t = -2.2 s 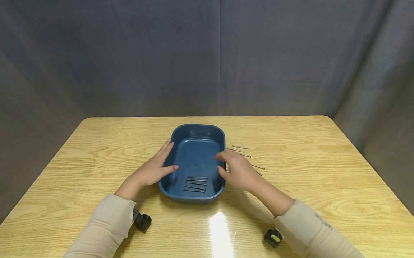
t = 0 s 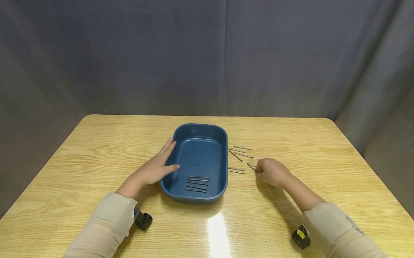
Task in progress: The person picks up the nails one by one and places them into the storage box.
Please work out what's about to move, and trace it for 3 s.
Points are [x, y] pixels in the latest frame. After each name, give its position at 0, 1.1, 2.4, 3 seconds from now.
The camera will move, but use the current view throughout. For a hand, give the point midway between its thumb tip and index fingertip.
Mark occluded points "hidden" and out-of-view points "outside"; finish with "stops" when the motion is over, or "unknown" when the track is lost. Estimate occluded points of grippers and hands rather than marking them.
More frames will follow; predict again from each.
dark metal nail: [254, 168] [251, 165] [211, 156] [204, 160]
right hand: [255, 171] [252, 167] [218, 159] [210, 161]

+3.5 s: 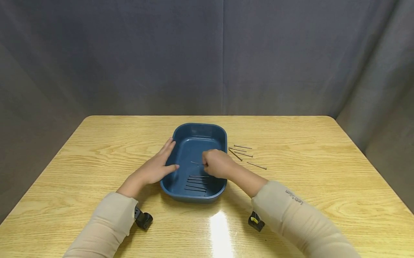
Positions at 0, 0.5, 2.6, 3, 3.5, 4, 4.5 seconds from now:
dark metal nail: [199, 163] [200, 169] [197, 173] stops
right hand: [207, 164] [207, 168] [203, 168] [204, 160] [212, 158] [225, 158] [238, 160]

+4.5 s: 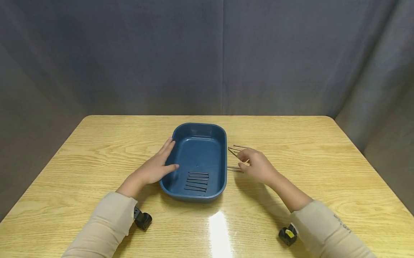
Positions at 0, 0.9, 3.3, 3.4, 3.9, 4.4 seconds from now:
dark metal nail: hidden [255, 165] [218, 152] [215, 152] [204, 157] [201, 161]
right hand: [238, 160] [254, 164] [223, 155] [219, 155] [209, 158] unknown

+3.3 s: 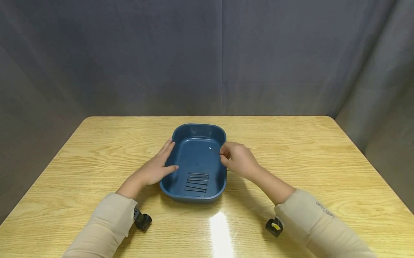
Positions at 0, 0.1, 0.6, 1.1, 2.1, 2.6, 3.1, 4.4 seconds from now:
dark metal nail: [217, 153] [214, 153] [203, 158] [201, 162] [197, 169] stops
right hand: [222, 155] [219, 155] [209, 159] unknown

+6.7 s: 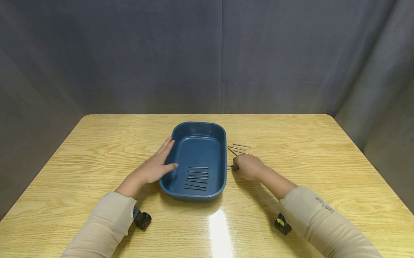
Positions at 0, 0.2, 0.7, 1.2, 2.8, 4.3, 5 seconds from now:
dark metal nail: [234, 169] [233, 169] [234, 164] [239, 157] [203, 152] [198, 161] [198, 163]
right hand: [238, 168] [238, 168] [239, 165] [243, 158] [208, 153] [202, 160] [202, 159]

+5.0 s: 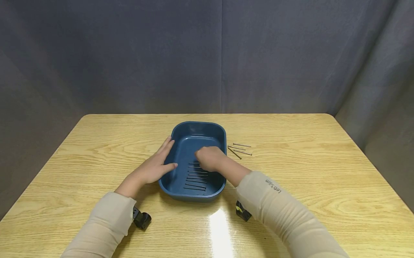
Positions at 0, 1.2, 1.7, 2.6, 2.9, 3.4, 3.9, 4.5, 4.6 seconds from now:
right hand: [202, 159] [202, 159] [200, 157] [212, 153] [219, 151] [228, 154] [231, 160] [232, 165] [232, 165]

